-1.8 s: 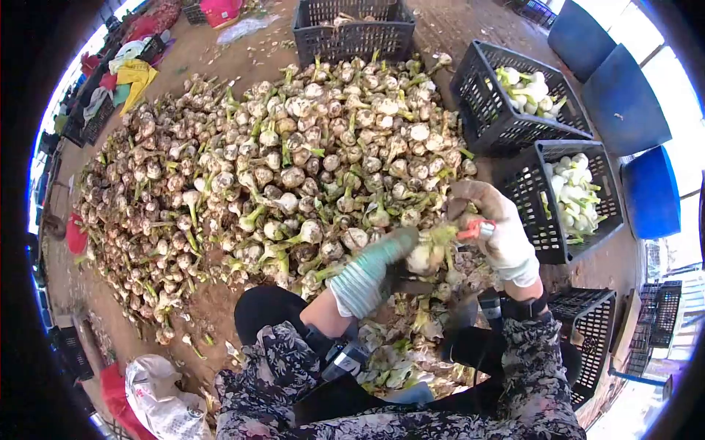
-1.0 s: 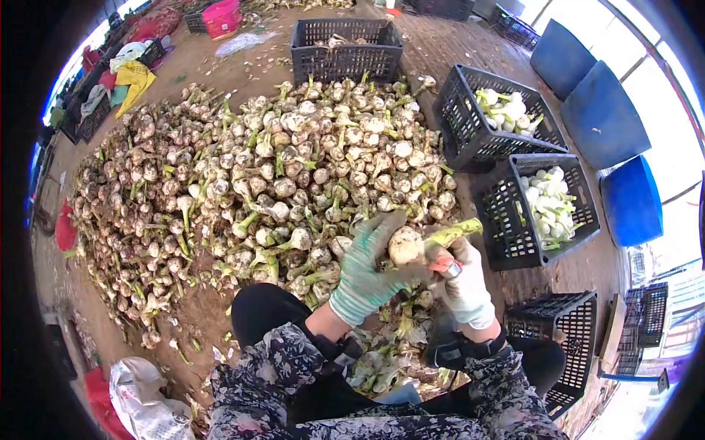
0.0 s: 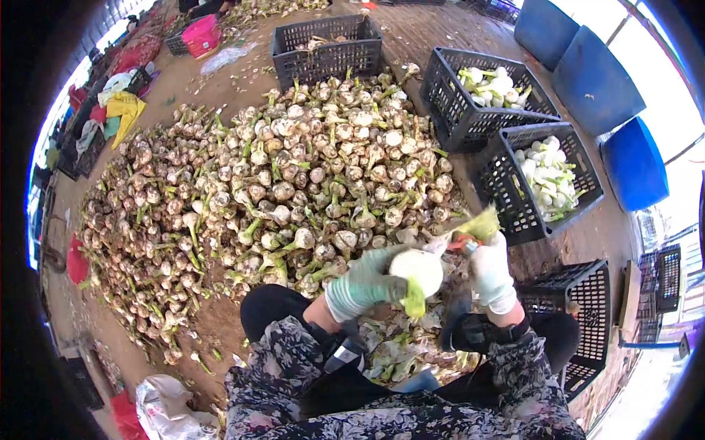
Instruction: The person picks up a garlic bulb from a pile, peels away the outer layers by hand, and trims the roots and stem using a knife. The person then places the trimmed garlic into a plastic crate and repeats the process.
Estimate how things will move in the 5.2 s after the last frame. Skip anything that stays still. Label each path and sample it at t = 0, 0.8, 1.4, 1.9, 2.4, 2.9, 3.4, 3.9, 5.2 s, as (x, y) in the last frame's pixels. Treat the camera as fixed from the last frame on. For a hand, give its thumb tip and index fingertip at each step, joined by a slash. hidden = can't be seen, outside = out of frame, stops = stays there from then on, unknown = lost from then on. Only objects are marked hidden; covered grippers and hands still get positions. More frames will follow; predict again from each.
small knife with orange handle: (460, 243) (451, 289) (434, 294) (441, 280) (434, 271) (422, 295) (426, 279) hidden (403, 248)
garlic bulb with green stem: (416, 273) (417, 277) (411, 274) (413, 262) (393, 270) (401, 273) (398, 263) (374, 251) hidden
left hand: (413, 283)/(420, 244) (426, 296)/(423, 239) (419, 300)/(419, 244) (423, 288)/(422, 237) (389, 234)/(406, 240) (408, 246)/(405, 229) (399, 241)/(391, 218) (360, 226)/(368, 209) (377, 223)/(386, 220)
right hand: (457, 248)/(452, 234) (442, 288)/(446, 261) (435, 284)/(444, 277) (435, 274)/(433, 260) (430, 265)/(425, 254) (418, 284)/(424, 272) (421, 271)/(419, 258) (430, 312)/(429, 292) (402, 244)/(400, 220)

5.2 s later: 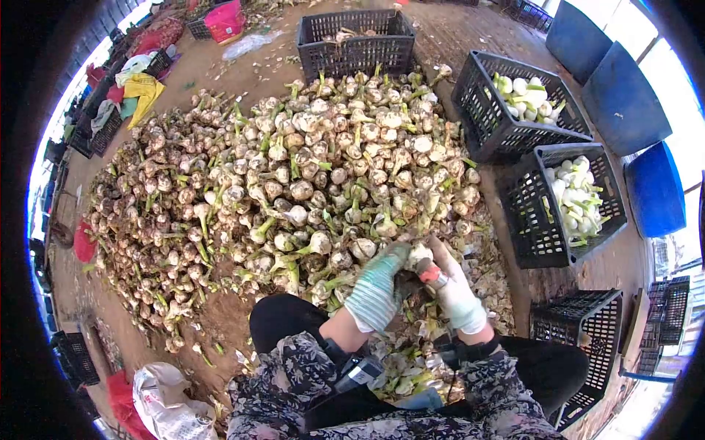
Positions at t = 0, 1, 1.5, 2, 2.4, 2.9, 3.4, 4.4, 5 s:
small knife with orange handle: (428, 273) (455, 282) (453, 277) (463, 309) (492, 272) (478, 315) (459, 317) (433, 309) (468, 294)
garlic bulb with green stem: (418, 257) (423, 268) (424, 263) (428, 289) (428, 291) (443, 300) (438, 297) (416, 292) (465, 270)
left hand: (404, 246)/(413, 241) (438, 292)/(416, 238) (428, 259)/(421, 239) (435, 287)/(432, 256) (399, 274)/(441, 264) (443, 324)/(449, 271) (440, 316)/(442, 263) (402, 259)/(428, 251) (411, 243)/(425, 237)
right hand: (428, 270)/(427, 241) (451, 276)/(443, 257) (453, 271)/(448, 260) (468, 301)/(462, 273) (490, 281)/(484, 274) (466, 322)/(466, 299) (459, 306)/(471, 293) (442, 303)/(447, 297) (476, 290)/(473, 251)

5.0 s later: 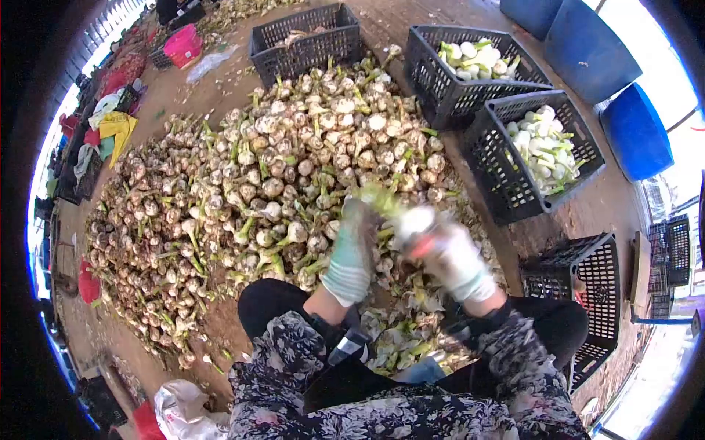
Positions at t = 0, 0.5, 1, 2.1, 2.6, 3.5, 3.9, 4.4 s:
small knife with orange handle: (421, 246) (416, 250) (411, 252) (449, 409) (439, 320) (442, 300) (440, 315) (453, 323)
garlic bulb with green stem: hidden hidden (380, 237) (405, 403) (402, 320) (403, 317) (405, 330) (425, 334)
left hand: (353, 205)/(371, 200) (335, 200)/(342, 200) (363, 227)/(372, 224) (415, 406)/(383, 387) (408, 321)/(387, 291) (425, 328)/(404, 298) (416, 351)/(392, 297) (435, 347)/(420, 302)
right hand: (424, 239)/(421, 205) (401, 255)/(407, 246) (408, 250)/(399, 229) (451, 416)/(437, 377) (434, 321)/(424, 296) (446, 293)/(437, 278) (442, 315)/(438, 305) (451, 320)/(436, 311)

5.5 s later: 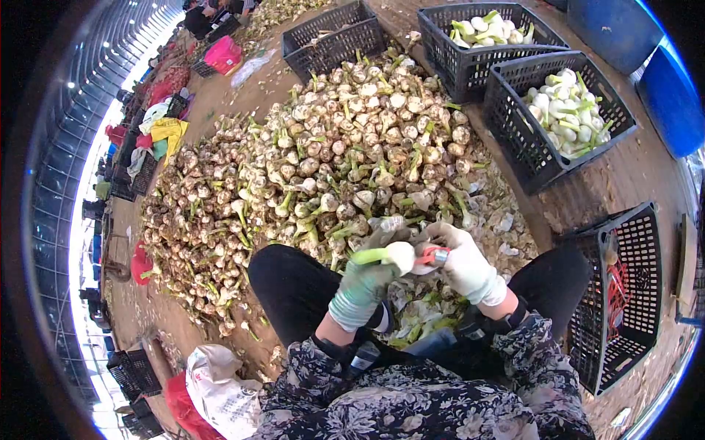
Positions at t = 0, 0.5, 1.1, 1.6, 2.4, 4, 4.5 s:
small knife with orange handle: (430, 257) (431, 243) (425, 269) (430, 259) (443, 263) (428, 246) (439, 255)
garlic bulb with green stem: (398, 257) (382, 263) (398, 260) (400, 259) (382, 242) hidden hidden
left hand: (398, 265)/(396, 232) (375, 235)/(377, 216) (393, 237)/(384, 212) (392, 233)/(399, 208) (359, 218)/(386, 196) (423, 276)/(382, 238) (433, 278)/(392, 242)
right hand: (422, 252)/(420, 241) (426, 246)/(417, 248) (418, 261)/(418, 250) (427, 251)/(418, 245) (435, 264)/(444, 248) (416, 251)/(416, 237) (429, 254)/(423, 230)

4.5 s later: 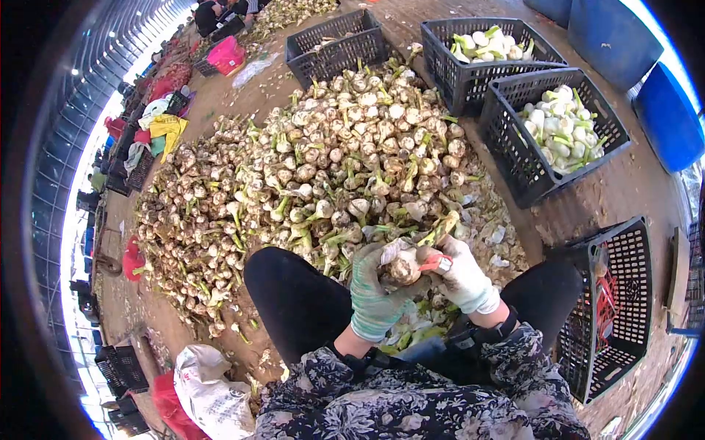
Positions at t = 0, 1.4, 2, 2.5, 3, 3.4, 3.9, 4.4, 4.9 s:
small knife with orange handle: (432, 263) (431, 262) (470, 223) (441, 268) (441, 277) (443, 275) (440, 261) (430, 265) (432, 268)
garlic bulb with green stem: (404, 267) (408, 250) (394, 265) (406, 275) (413, 267) (415, 252) (416, 254) (405, 244) (381, 231)
left hand: (426, 285)/(388, 249) (404, 252)/(399, 236) (401, 275)/(404, 247) (404, 285)/(411, 258) (420, 277)/(416, 247) (416, 259)/(413, 235) (418, 262)/(411, 235) (414, 248)/(404, 213) (366, 211)/(392, 199)
right hand: (423, 262)/(418, 239) (434, 256)/(427, 243) (465, 230)/(460, 219) (426, 267)/(421, 253) (440, 263)/(442, 253) (434, 265)/(436, 236) (444, 248)/(443, 241) (423, 258)/(427, 244) (433, 267)/(433, 252)

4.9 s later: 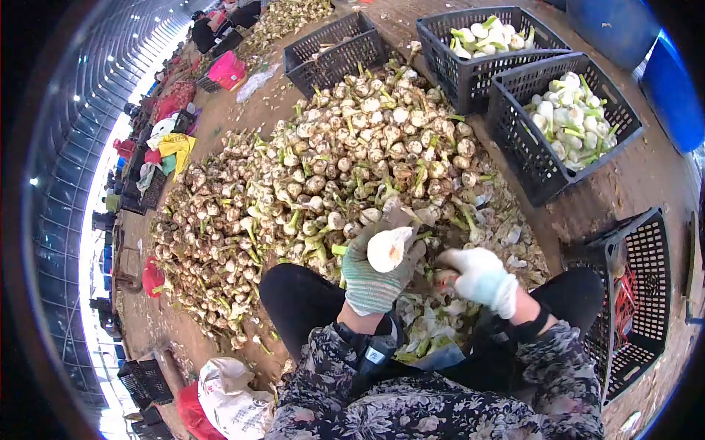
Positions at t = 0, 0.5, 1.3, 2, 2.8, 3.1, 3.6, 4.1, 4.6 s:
small knife with orange handle: (443, 282) (422, 330) (484, 202) (440, 267) (439, 277) (439, 272) (440, 280) (442, 284) (442, 285)
garlic bulb with green stem: hidden hidden hidden (419, 253) (409, 270) (420, 266) (408, 267) (404, 274) (401, 285)
left hand: (369, 231)/(396, 216) (377, 231)/(399, 225) (377, 232)/(383, 230) (399, 251)/(424, 248) (419, 283)/(396, 252) (401, 258)/(404, 248) (419, 278)/(400, 247) (407, 275)/(403, 250) (412, 301)/(409, 254)
right hand: (443, 281)/(443, 265) (422, 312)/(414, 301) (485, 200)/(487, 185) (436, 267)/(430, 244) (431, 270)/(428, 254) (439, 268)/(440, 255) (433, 276)/(429, 262) (437, 271)/(431, 256) (454, 278)/(449, 260)

